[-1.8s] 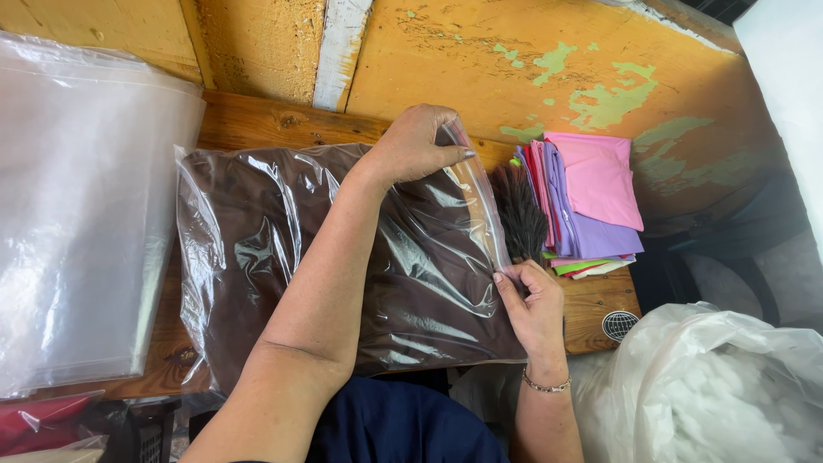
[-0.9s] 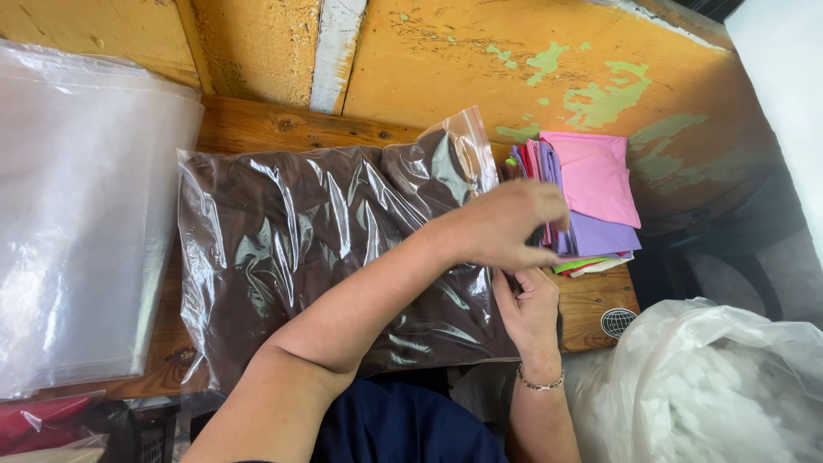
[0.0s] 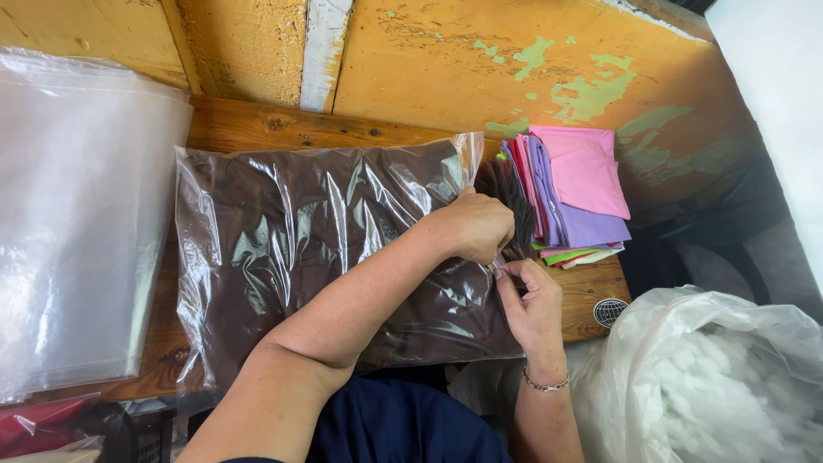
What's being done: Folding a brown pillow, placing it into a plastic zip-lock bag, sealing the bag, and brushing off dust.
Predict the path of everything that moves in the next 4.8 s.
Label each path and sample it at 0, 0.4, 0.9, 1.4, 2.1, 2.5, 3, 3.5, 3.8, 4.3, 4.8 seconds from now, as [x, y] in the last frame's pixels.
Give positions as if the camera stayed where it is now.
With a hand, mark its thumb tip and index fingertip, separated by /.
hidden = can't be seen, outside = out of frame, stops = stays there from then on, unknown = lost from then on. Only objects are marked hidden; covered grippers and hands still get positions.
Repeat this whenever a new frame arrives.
left hand: [485, 252]/[493, 257] [484, 250]/[491, 256] [487, 258]/[493, 259] [488, 255]/[493, 261] [491, 264]/[496, 264] [493, 260]/[494, 257] [493, 265]/[481, 252] stops
right hand: [499, 270]/[498, 273] [498, 273]/[498, 276] [503, 273]/[500, 275] [503, 273]/[503, 278] [503, 276]/[503, 282] [513, 288]/[509, 296] [517, 296]/[515, 309] [516, 300]/[517, 318] [515, 298]/[527, 325] [526, 307]/[523, 314] [503, 312]/[507, 321]

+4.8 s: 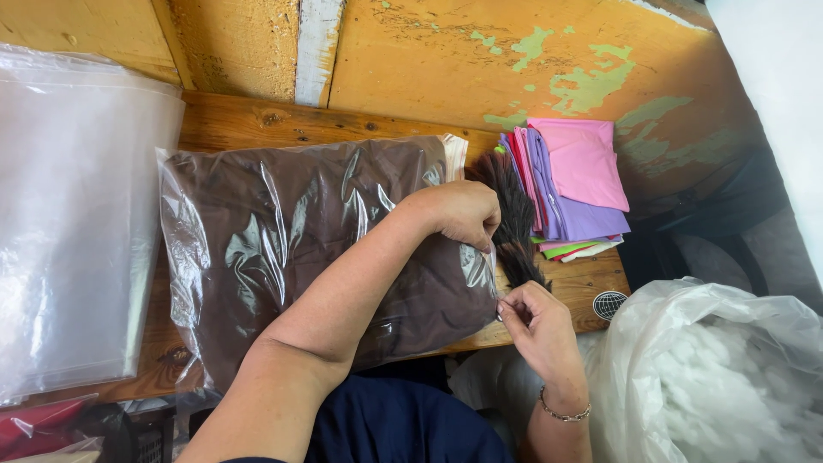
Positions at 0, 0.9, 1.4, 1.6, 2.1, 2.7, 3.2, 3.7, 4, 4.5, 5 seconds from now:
right hand: [504, 307]/[509, 317] [506, 303]/[511, 284] [498, 297]/[503, 309] [497, 302]/[498, 302] [499, 300]/[491, 285] [481, 306]/[487, 314] [478, 306]/[487, 315] [484, 304]/[488, 306] [500, 296]/[492, 304] [493, 308]/[505, 327] [483, 315]/[497, 331]

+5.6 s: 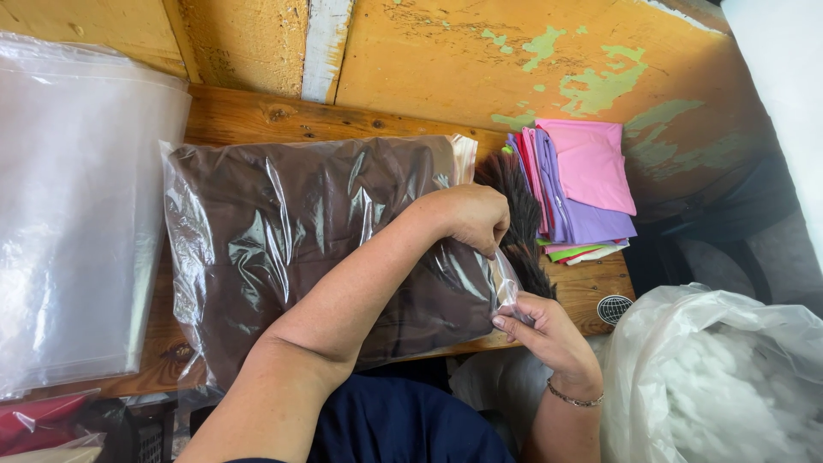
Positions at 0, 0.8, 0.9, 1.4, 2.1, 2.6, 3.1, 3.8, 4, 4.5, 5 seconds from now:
left hand: [493, 253]/[491, 249] [492, 246]/[490, 242] [492, 246]/[488, 243] [494, 247]/[491, 242] [493, 247]/[489, 243] [490, 250]/[489, 249] [492, 252]/[489, 246] [484, 235]/[473, 224] [481, 234]/[474, 224] [482, 233]/[473, 222] [485, 232]/[483, 227]
right hand: [493, 323]/[496, 333] [520, 289]/[532, 278] [519, 288]/[528, 273] [502, 282]/[504, 278] [502, 284]/[502, 281] [502, 276]/[496, 284] [505, 269]/[501, 283] [532, 332]/[535, 356] [526, 326]/[519, 334] [517, 315]/[521, 335] [514, 290]/[513, 292]

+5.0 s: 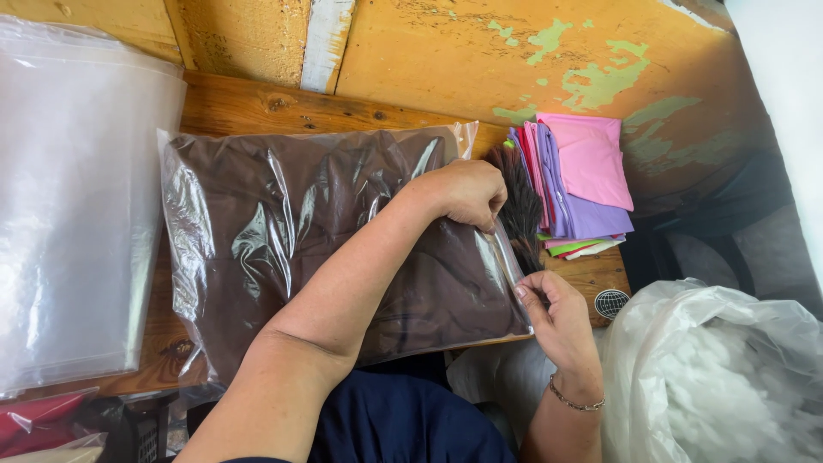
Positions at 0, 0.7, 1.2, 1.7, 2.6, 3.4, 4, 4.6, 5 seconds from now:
left hand: [491, 228]/[489, 223] [491, 228]/[491, 224] [491, 226]/[490, 222] [493, 229]/[492, 226] [488, 240]/[482, 227] [489, 234]/[485, 224] [496, 237]/[497, 234] [495, 241]/[494, 232] [500, 250]/[495, 236]
right hand: [519, 286]/[518, 288] [511, 279]/[507, 290] [513, 279]/[509, 276] [520, 277]/[512, 281] [529, 329]/[541, 353] [536, 333]/[535, 352] [513, 280]/[515, 271] [529, 328]/[525, 335] [530, 345]/[525, 347]

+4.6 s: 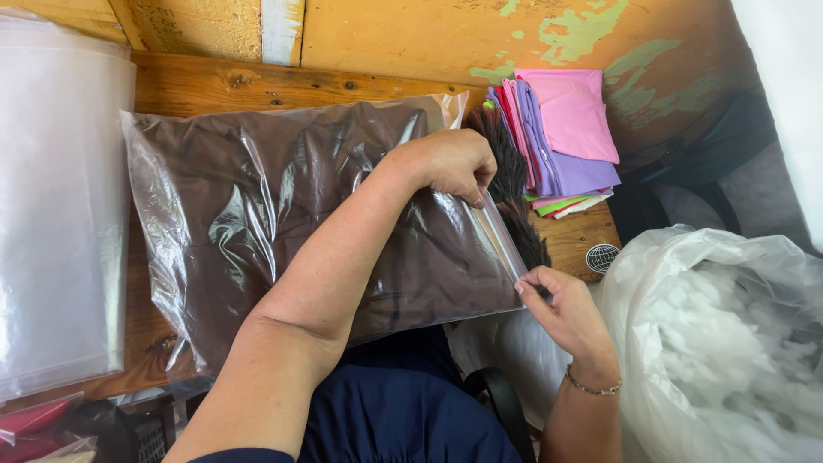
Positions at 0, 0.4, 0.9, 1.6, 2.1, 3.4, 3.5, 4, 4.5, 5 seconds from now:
brown pillow in clear zip-lock bag: [319, 219] [323, 220] [326, 223] [329, 224] [331, 227] [331, 229] [333, 231] [310, 234] [353, 222] [337, 212]
dark feather duster: [509, 186] [509, 186] [509, 186] [509, 186] [509, 186] [509, 186] [509, 186] [509, 186] [509, 186] [505, 167]
left hand: [479, 206]/[478, 198] [486, 216]/[480, 202] [488, 221]/[480, 210] [488, 224]/[482, 216] [493, 230]/[497, 227] [524, 178]/[524, 167] [539, 168]/[538, 162] [517, 141]/[510, 127] [391, 113]/[373, 103] [354, 249]/[321, 196]
right hand: [521, 291]/[518, 298] [524, 308]/[519, 311] [525, 320]/[525, 329] [520, 314]/[539, 342] [512, 288]/[510, 284] [500, 263]/[501, 274] [486, 261]/[491, 275] [465, 245]/[480, 257] [516, 183]/[525, 190] [501, 225]/[520, 221]

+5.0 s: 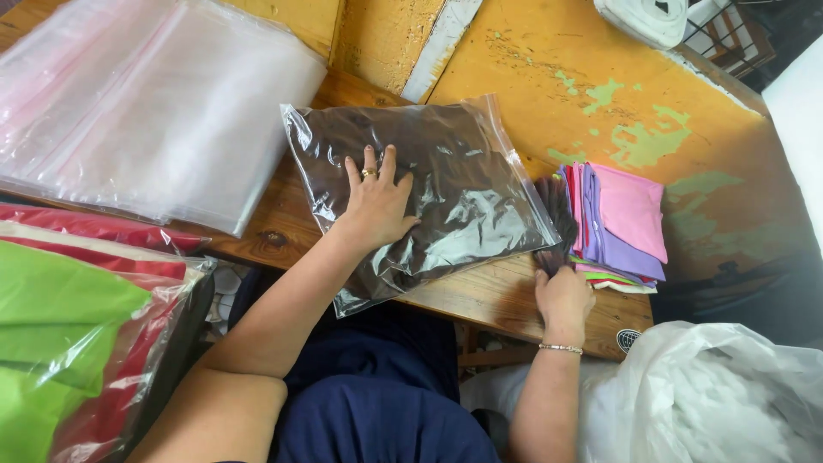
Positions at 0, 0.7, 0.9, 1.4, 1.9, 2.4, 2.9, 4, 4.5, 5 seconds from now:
dark feather duster: [556, 231] [618, 148] [384, 186] [548, 150] [520, 184] [396, 179] [472, 146] [437, 153] [407, 203] [503, 188]
left hand: [416, 222]/[407, 177] [417, 216]/[390, 152] [414, 214]/[380, 149] [423, 209]/[394, 154] [418, 209]/[391, 153] [414, 207]/[383, 152] [421, 208]/[387, 152] [415, 207]/[387, 151] [421, 205]/[397, 163] [428, 210]/[407, 176]
right hand: [539, 274]/[557, 278] [566, 228]/[584, 204] [411, 245]/[402, 226] [533, 215]/[542, 197] [521, 231]/[523, 221] [423, 252]/[414, 224] [476, 208]/[478, 186] [468, 208]/[466, 192] [416, 270]/[413, 244] [500, 249]/[502, 235]

